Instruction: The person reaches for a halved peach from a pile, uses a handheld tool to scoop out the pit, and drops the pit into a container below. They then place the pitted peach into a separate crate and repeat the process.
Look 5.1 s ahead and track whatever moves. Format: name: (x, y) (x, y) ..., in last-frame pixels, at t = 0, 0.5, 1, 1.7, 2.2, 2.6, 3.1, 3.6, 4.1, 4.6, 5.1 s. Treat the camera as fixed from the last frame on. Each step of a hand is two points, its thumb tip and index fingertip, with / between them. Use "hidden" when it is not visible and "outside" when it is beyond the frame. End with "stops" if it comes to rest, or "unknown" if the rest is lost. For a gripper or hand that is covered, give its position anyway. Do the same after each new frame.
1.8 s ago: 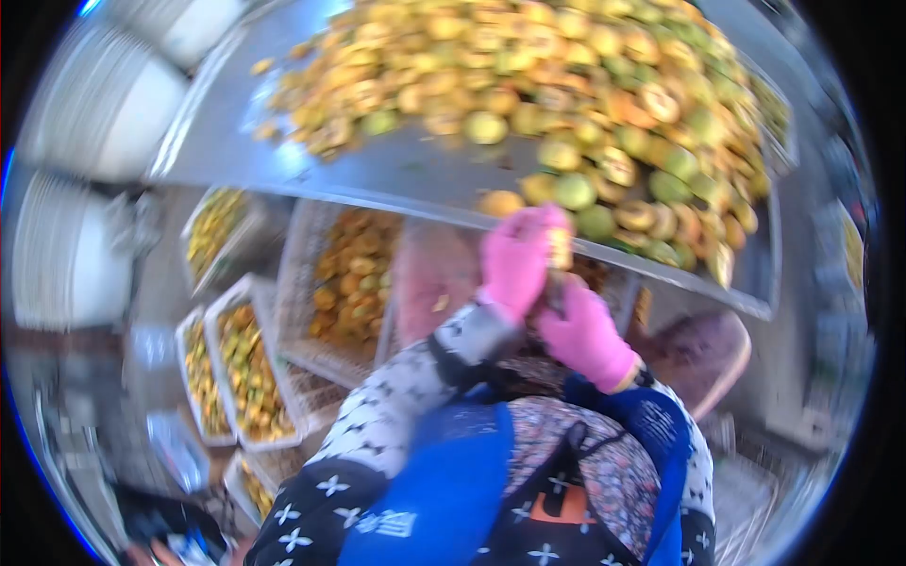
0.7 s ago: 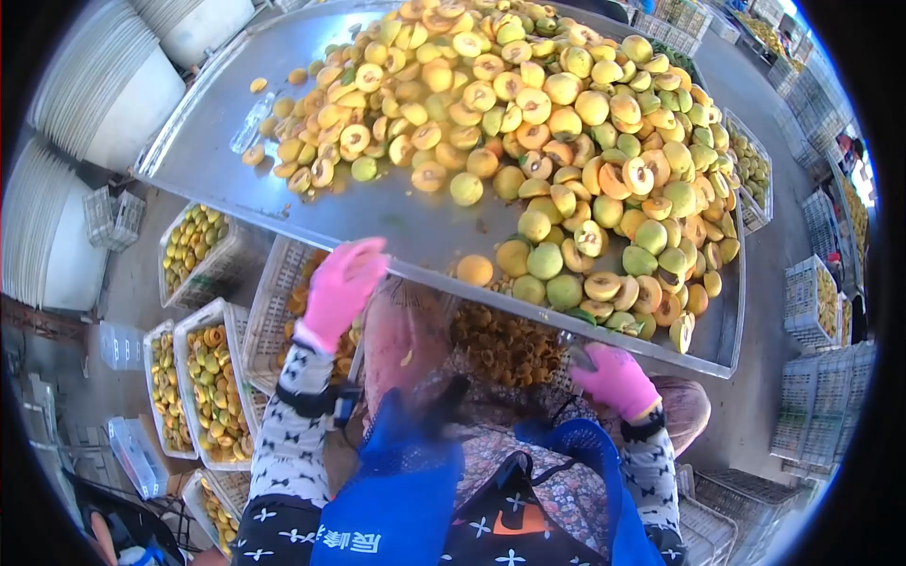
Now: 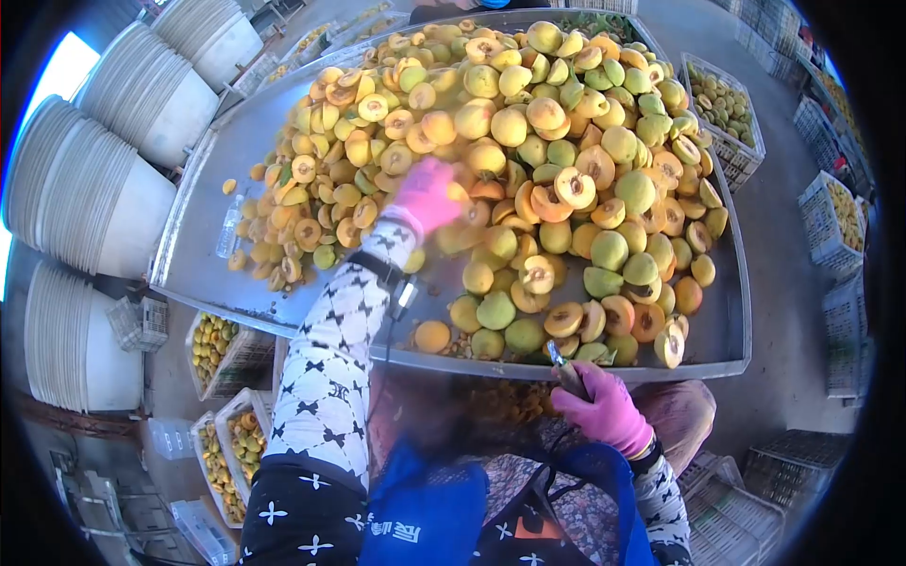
metal pitting tool: (565, 372) (504, 374) (507, 406) (478, 423) (471, 462) (514, 440) (591, 387) (543, 349) (528, 224) (497, 367) (477, 407)
yellow peach half: (453, 194) (462, 344) (468, 405) (467, 400) (446, 429) (323, 422) hidden hidden hidden hidden hidden
yellow-green peach half: (537, 275) (537, 275) (537, 275) (537, 275) (537, 275) (537, 275) (555, 274) (416, 318) (438, 323) (452, 373) (445, 408)
left hand: (459, 206)/(453, 170) (428, 314)/(471, 299) (462, 375)/(487, 356) (437, 374)/(470, 359) (432, 393)/(470, 391) (328, 351)/(330, 335) (557, 294)/(555, 265) (403, 293)/(426, 278) (414, 326)/(432, 289) (419, 360)/(454, 314) (458, 403)/(448, 361)
right hand: (557, 397)/(561, 373) (494, 396)/(513, 365) (504, 420)/(521, 404) (465, 444)/(478, 433) (462, 492)/(463, 484) (519, 462)/(523, 440) (571, 404)/(585, 393) (540, 363)/(550, 349) (536, 246)/(522, 210) (464, 392)/(465, 358) (471, 428)/(483, 408)

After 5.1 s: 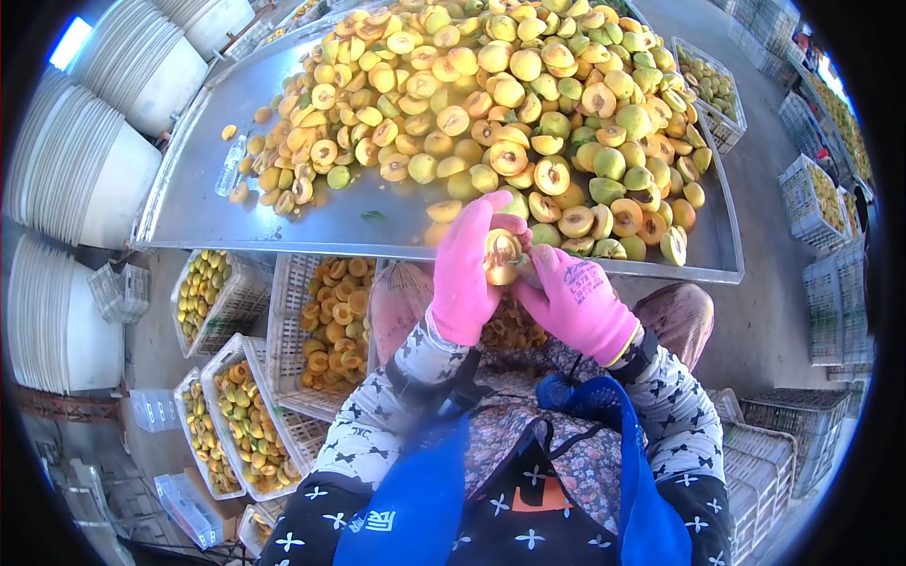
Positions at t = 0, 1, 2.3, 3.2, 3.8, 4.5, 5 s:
metal pitting tool: (525, 266) (509, 284) (531, 345) (557, 253) (528, 256) (508, 288) (500, 294)
yellow-green peach half: (501, 256) (499, 259) (374, 298) hidden hidden hidden hidden
pale yellow peach half: hidden hidden hidden (481, 198) (504, 236) (499, 258) (491, 256)
left hand: (521, 238)/(509, 199) (489, 213)/(495, 212) (387, 254)/(396, 242) (452, 184)/(485, 166) (483, 205)/(507, 191) (490, 221)/(509, 226) (464, 219)/(500, 233)
right hand: (520, 291)/(531, 266) (500, 303)/(515, 283) (534, 369)/(539, 360) (549, 281)/(562, 239) (522, 276)/(538, 244) (511, 309)/(518, 286) (496, 321)/(509, 299)

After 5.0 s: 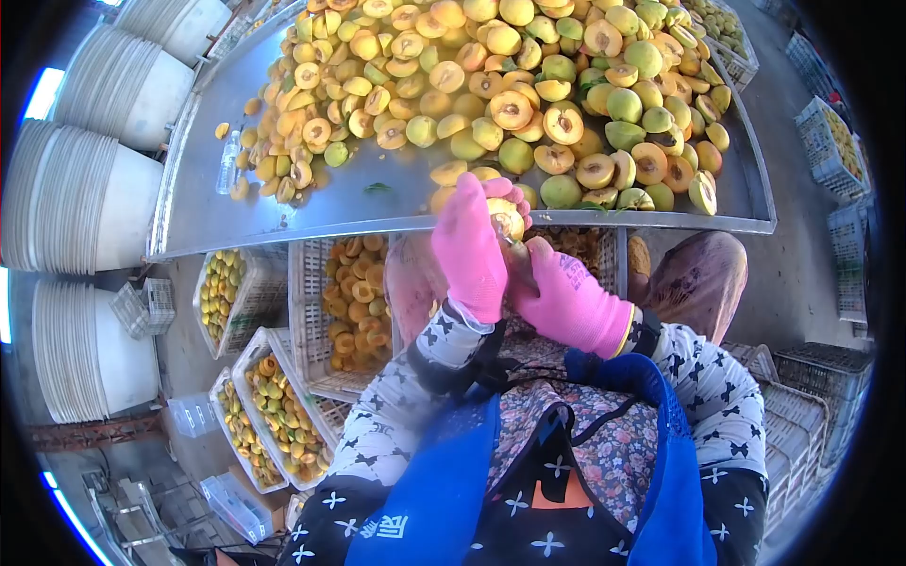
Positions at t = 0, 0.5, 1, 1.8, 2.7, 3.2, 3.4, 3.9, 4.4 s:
metal pitting tool: (518, 262) (519, 271) (515, 272) (519, 284) (583, 287) (586, 187) (574, 169) (577, 253) (564, 224)
pale yellow peach half: (503, 222) (507, 226) (505, 233) (494, 253) hidden hidden hidden hidden hidden
orange-yellow peach half: (510, 109) (510, 109) (510, 109) (510, 109) (516, 108) (543, 187) (537, 200) (525, 188) (533, 205)
left hand: (465, 183)/(510, 194) (483, 187)/(514, 197) (479, 181)/(515, 205) (482, 200)/(515, 232) (519, 103)/(481, 77) (530, 172)/(531, 148) (526, 186)/(545, 167) (504, 197)/(515, 148) (508, 183)/(514, 154)
right hand: (517, 293)/(529, 266) (505, 307)/(516, 293) (510, 300)/(520, 281) (516, 318)/(516, 317) (588, 307)/(597, 287) (564, 217)/(570, 203) (562, 203)/(559, 171) (571, 276)/(566, 241) (554, 247)/(573, 219)

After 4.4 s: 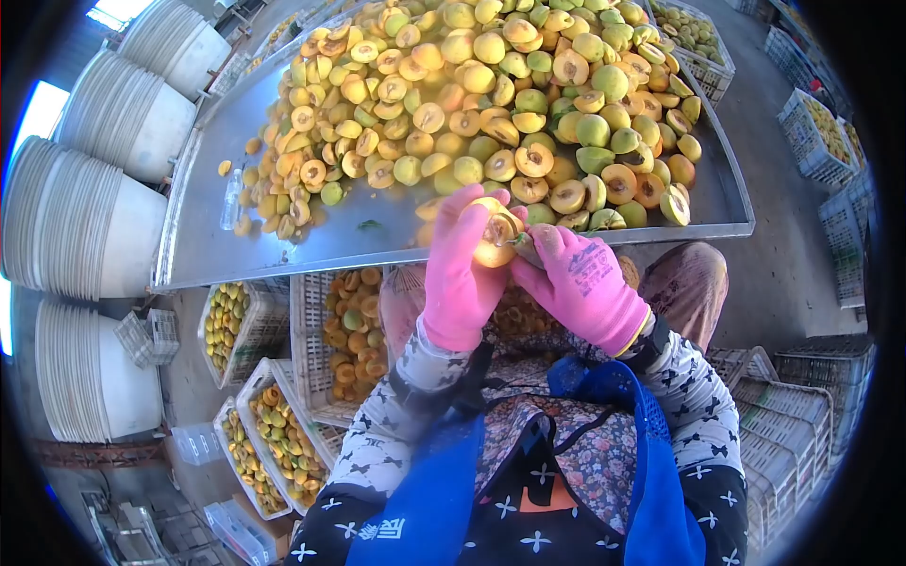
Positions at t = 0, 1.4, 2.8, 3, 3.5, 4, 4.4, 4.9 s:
metal pitting tool: (527, 248) (527, 325) (534, 224) (516, 289) (520, 255) (502, 277) (514, 296) (573, 287)
orange-yellow peach half: (494, 233) (449, 284) hidden hidden hidden hidden hidden hidden
orange-yellow peach half: (534, 158) (534, 158) (509, 231) (490, 240) (493, 246) (486, 244) (506, 263) hidden
left hand: (469, 216)/(476, 190) (446, 250)/(463, 261) (492, 220)/(495, 193) (467, 217)/(479, 193) (468, 219)/(474, 190) (458, 205)/(485, 202) (489, 211)/(520, 235) (470, 195)/(477, 182)
right hand: (518, 269)/(535, 243) (527, 355)/(532, 346) (520, 243)/(537, 221) (509, 298)/(516, 279) (523, 275)/(533, 250) (488, 307)/(505, 302) (505, 331)/(512, 334) (576, 307)/(589, 294)

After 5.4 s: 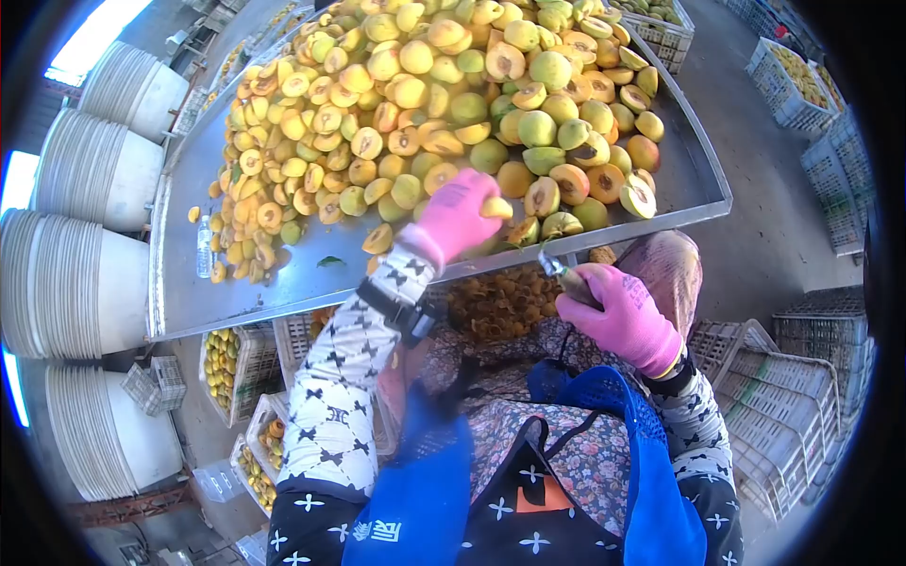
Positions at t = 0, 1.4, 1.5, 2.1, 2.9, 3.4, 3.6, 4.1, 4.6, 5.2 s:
metal pitting tool: (572, 282) (467, 292) (459, 304) (450, 333) (547, 298) (509, 282) (460, 289) (459, 301) (449, 307) (437, 326)
yellow peach half: (495, 208) (426, 286) (426, 283) (427, 306) hidden hidden hidden hidden hidden hidden
yellow peach half: (431, 234) (431, 234) (431, 234) (431, 234) (454, 213) (415, 228) (407, 263) (416, 285) (412, 285) (407, 300)
left hand: (494, 218)/(496, 196) (426, 267)/(428, 253) (425, 270)/(425, 255) (390, 260)/(436, 263) (447, 216)/(456, 193) (429, 232)/(425, 212) (399, 252)/(406, 215) (415, 271)/(419, 249) (410, 267)/(410, 253) (382, 267)/(421, 271)
right hand: (564, 308)/(570, 284) (476, 317)/(478, 291) (458, 326)/(466, 305) (441, 365)/(459, 366) (549, 316)/(559, 295) (506, 316)/(510, 273) (460, 315)/(459, 272) (465, 322)/(467, 300) (447, 332)/(454, 300) (435, 358)/(446, 351)

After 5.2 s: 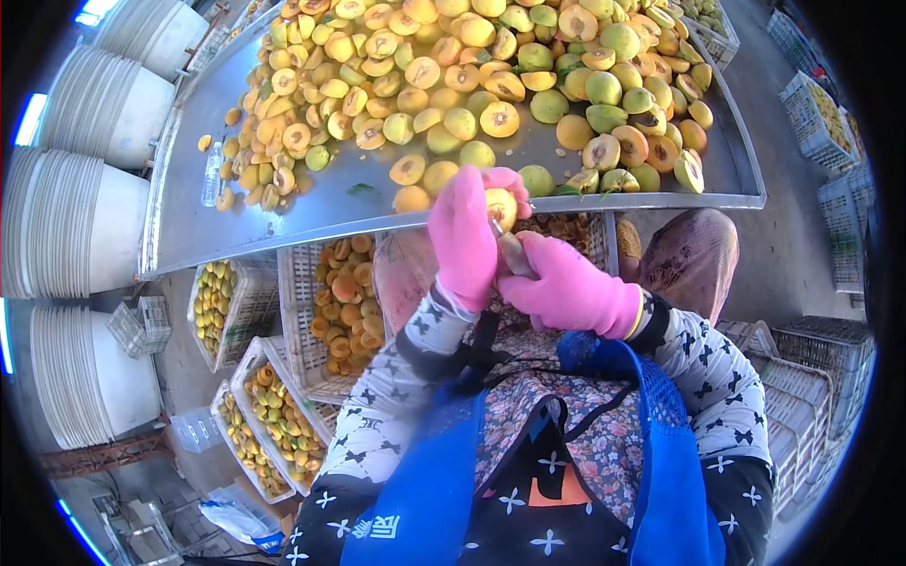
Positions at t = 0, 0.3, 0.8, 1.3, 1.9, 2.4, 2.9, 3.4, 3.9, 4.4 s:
metal pitting tool: (511, 252) (535, 269) (524, 310) (584, 230) (542, 169) (532, 209) (526, 241) (543, 188) (531, 194) (512, 209)
yellow peach half: (498, 209) (517, 234) (508, 254) hidden hidden hidden hidden hidden hidden hidden
orange peach half: hidden hidden hidden hidden (473, 173) (490, 200) (496, 212) (498, 200) (452, 185) (476, 199)
left hand: (478, 166)/(512, 183) (514, 178)/(545, 223) (515, 209)/(537, 237) (381, 194)/(366, 181) (473, 165)/(469, 138) (450, 158)/(479, 139) (503, 190)/(489, 154) (476, 202)/(470, 161) (455, 188)/(451, 150) (447, 173)/(472, 149)
right hand: (506, 288)/(515, 283) (528, 311)/(529, 316) (530, 336)/(526, 337) (587, 260)/(588, 236) (527, 201)/(530, 184) (537, 226)/(538, 199) (532, 262)/(537, 240) (526, 226)/(525, 208) (518, 207)/(530, 181) (515, 236)/(525, 202)

